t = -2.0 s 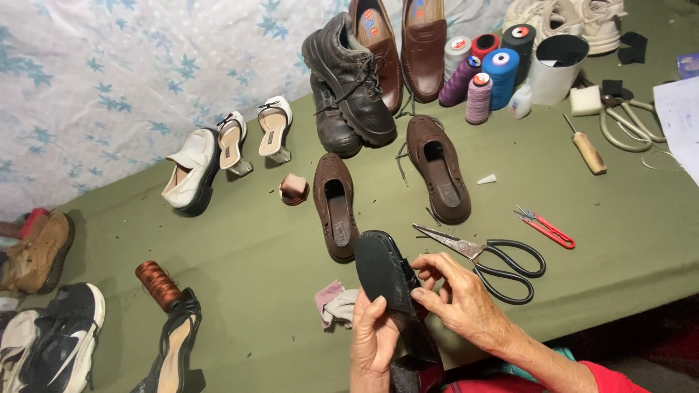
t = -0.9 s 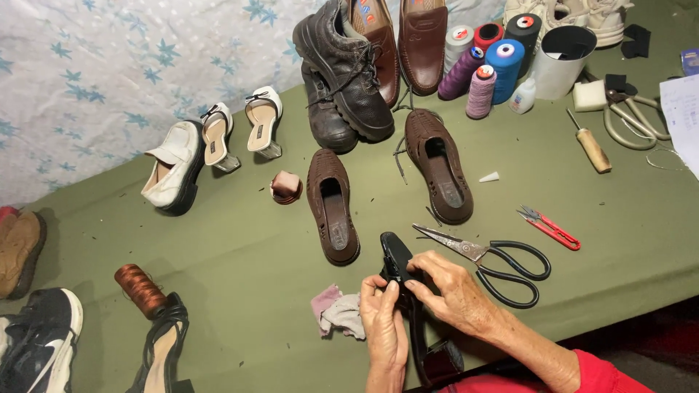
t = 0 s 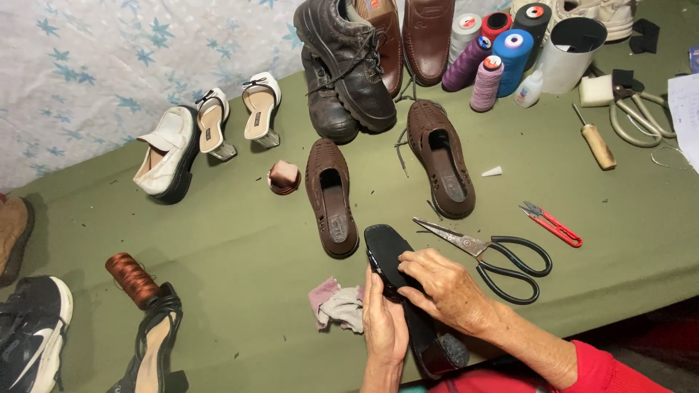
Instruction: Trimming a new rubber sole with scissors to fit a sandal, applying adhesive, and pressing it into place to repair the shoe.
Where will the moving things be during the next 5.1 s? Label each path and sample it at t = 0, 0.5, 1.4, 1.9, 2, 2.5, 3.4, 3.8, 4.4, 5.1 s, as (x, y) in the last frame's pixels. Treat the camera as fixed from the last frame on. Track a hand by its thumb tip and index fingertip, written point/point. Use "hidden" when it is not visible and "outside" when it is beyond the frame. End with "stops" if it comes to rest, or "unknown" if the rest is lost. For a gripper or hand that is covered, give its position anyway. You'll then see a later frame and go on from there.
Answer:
black block-heel sandal: (413, 306) (410, 305) (383, 308) (352, 311) (365, 303) (399, 271) (431, 266) (431, 280) (431, 284) (436, 289)
black rubber sole piece: (389, 253) (376, 252) (421, 236) (445, 242) stops
small white glue bottle: (530, 88) (530, 88) (530, 88) (530, 88) (530, 88) (534, 90) (466, 168) (447, 179) (449, 179) (424, 187)
left hand: (375, 275)/(377, 251) (371, 277)/(374, 252) (337, 292)/(349, 267) (303, 296)/(321, 271) (319, 286)/(334, 263) (353, 251)/(370, 229) (382, 237)/(399, 217) (381, 251)/(399, 228) (381, 255)/(401, 232) (388, 256)/(404, 233)
right hand: (398, 288)/(401, 268) (408, 270)/(404, 267) (451, 229)/(452, 219) (519, 145)/(521, 147) (526, 129)/(532, 126) (523, 101)/(547, 96) (481, 178)/(473, 152) (456, 171)/(450, 167) (462, 162)/(452, 163) (431, 168)/(425, 171)

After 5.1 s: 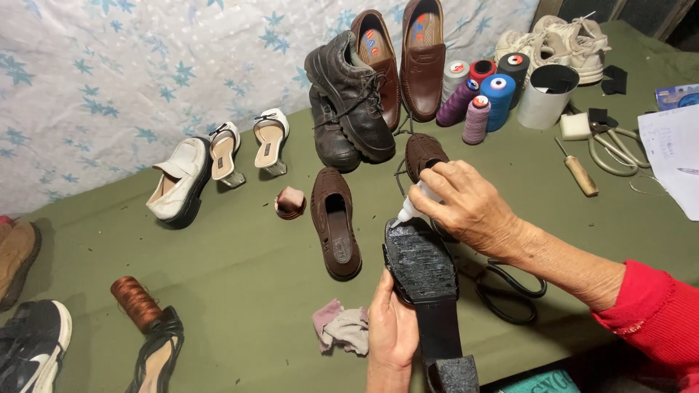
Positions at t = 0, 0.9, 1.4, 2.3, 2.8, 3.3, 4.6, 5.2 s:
black block-heel sandal: (431, 302) (412, 290) (413, 291) (422, 294) (427, 297) (430, 302) (419, 305) (417, 303)
small white glue bottle: (417, 202) (440, 239) (441, 239) (426, 234) (420, 221) (418, 217) (438, 200) (437, 199)
left hand: (386, 271)/(401, 250) (366, 263)/(382, 242) (366, 264)/(381, 244) (376, 262)/(391, 242) (382, 267)/(394, 245) (386, 269)/(398, 245) (373, 272)/(387, 251) (372, 273)/(386, 253)
right hand: (423, 186)/(418, 189) (448, 227)/(439, 224) (449, 231)/(439, 227) (432, 224)/(424, 223) (426, 207)/(421, 210) (420, 201)/(419, 203) (446, 183)/(440, 186) (446, 182)/(440, 186)

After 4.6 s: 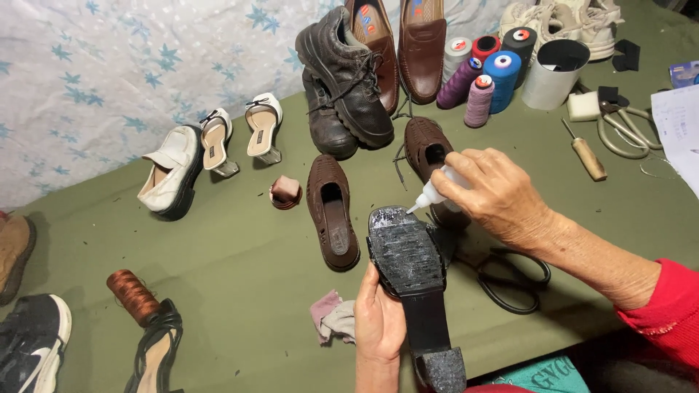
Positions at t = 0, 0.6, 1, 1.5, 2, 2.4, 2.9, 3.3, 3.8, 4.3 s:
black block-heel sandal: (418, 295) (417, 294) (418, 294) (414, 290) (410, 284) (415, 287) (417, 285) (421, 275) (412, 278) (399, 282)
small white glue bottle: (438, 189) (437, 188) (435, 188) (434, 196) (449, 211) (447, 203) (454, 198) (462, 190) (533, 114) (521, 107)
left hand: (371, 262)/(386, 241) (370, 264)/(384, 242) (371, 264)/(387, 243) (368, 261)/(384, 240) (364, 257)/(379, 236) (369, 257)/(386, 236) (372, 253)/(389, 234) (377, 248)/(394, 229) (370, 251)/(387, 233) (354, 259)/(369, 240)
right hand: (446, 169)/(440, 173) (446, 168)/(440, 173) (439, 170)/(438, 173) (450, 180)/(438, 182) (460, 197)/(450, 198) (459, 187)/(448, 190) (462, 185)/(452, 188) (476, 180)/(459, 183) (520, 129)/(535, 112) (511, 120)/(531, 106)

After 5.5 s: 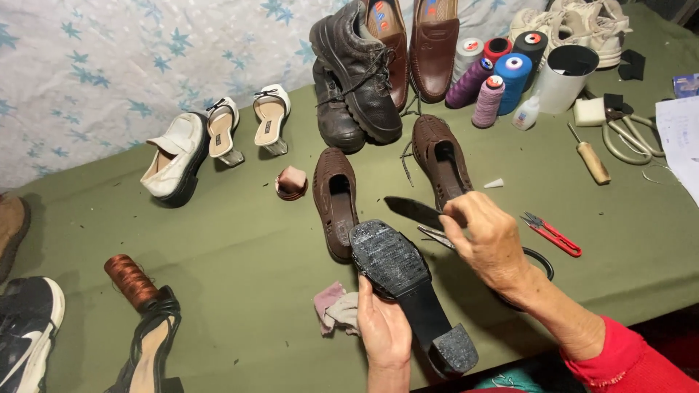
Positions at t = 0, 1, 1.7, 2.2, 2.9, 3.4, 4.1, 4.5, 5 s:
black block-heel sandal: (411, 293) (413, 303) (412, 303) (412, 304) (409, 303) (406, 302) (395, 306) stops
black rubber sole piece: (416, 212) (381, 249) (382, 245) (382, 245) (378, 244) (377, 250) (375, 263) stops
left hand: (362, 279)/(371, 255) (371, 277)/(372, 253) (369, 277)/(373, 257) (369, 277)/(373, 253) (365, 278)/(371, 256) (366, 281)/(368, 255) (368, 290)/(356, 262) (375, 291)/(363, 258) (385, 287)/(362, 256)
right hand: (447, 214)/(450, 215) (395, 265)/(399, 270) (393, 279)/(395, 273) (395, 277)/(398, 273) (389, 277)/(393, 275) (407, 284)/(386, 280) (428, 255)/(418, 233) (405, 277)/(399, 240) (406, 273)/(410, 227)

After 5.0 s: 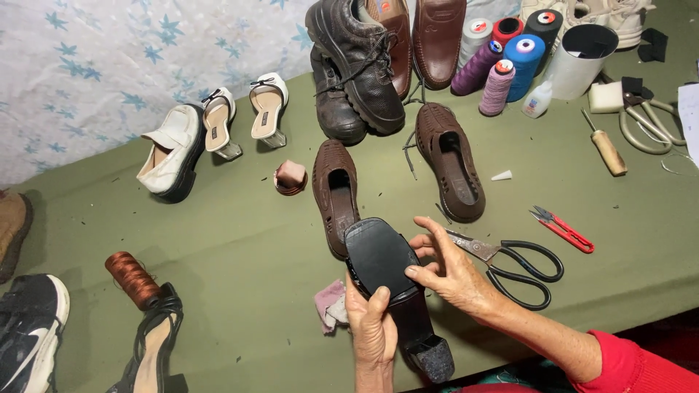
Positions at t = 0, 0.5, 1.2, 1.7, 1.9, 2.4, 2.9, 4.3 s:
black block-heel sandal: (399, 300) (400, 301) (408, 297) (410, 297) (410, 296) (409, 301) (409, 305) (430, 312)
black rubber sole piece: (382, 259) (388, 259) (397, 252) (398, 249) (397, 249) (398, 250) (396, 257) (422, 263)
left hand: (388, 286)/(364, 252) (398, 282)/(373, 254) (414, 280)/(383, 255) (405, 279)/(384, 251) (405, 280)/(383, 253) (399, 277)/(384, 253) (397, 283)/(383, 255) (419, 287)/(401, 251)
right hand: (409, 270)/(414, 221) (412, 271)/(419, 213) (387, 273)/(397, 241) (391, 267)/(398, 236) (390, 267)/(396, 235) (402, 258)/(388, 246) (418, 261)/(397, 245) (436, 250)/(437, 196)

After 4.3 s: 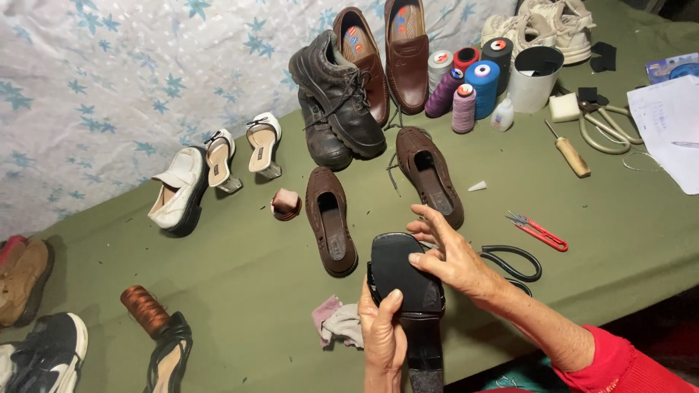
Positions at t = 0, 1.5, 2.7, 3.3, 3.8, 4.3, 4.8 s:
black block-heel sandal: (414, 318) (394, 309) (392, 310) (295, 378) (324, 361) (354, 328) (364, 320)
black rubber sole piece: (404, 273) (376, 263) (374, 269) (264, 345) (300, 325) (330, 284) (341, 277)
pink and grey rag: (339, 323) (339, 323) (339, 323) (339, 323) (375, 276) (390, 287) (388, 280)
left hand: (401, 295)/(386, 264) (372, 280)/(360, 257) (374, 291)/(352, 266) (268, 366)/(245, 347) (299, 344)/(294, 330) (327, 302)/(327, 285) (337, 294)/(333, 279)
right hand: (413, 259)/(413, 210) (393, 282)/(399, 219) (412, 281)/(414, 237) (367, 334)/(353, 292) (378, 279)/(366, 266) (389, 294)/(378, 274) (383, 287)/(387, 288)

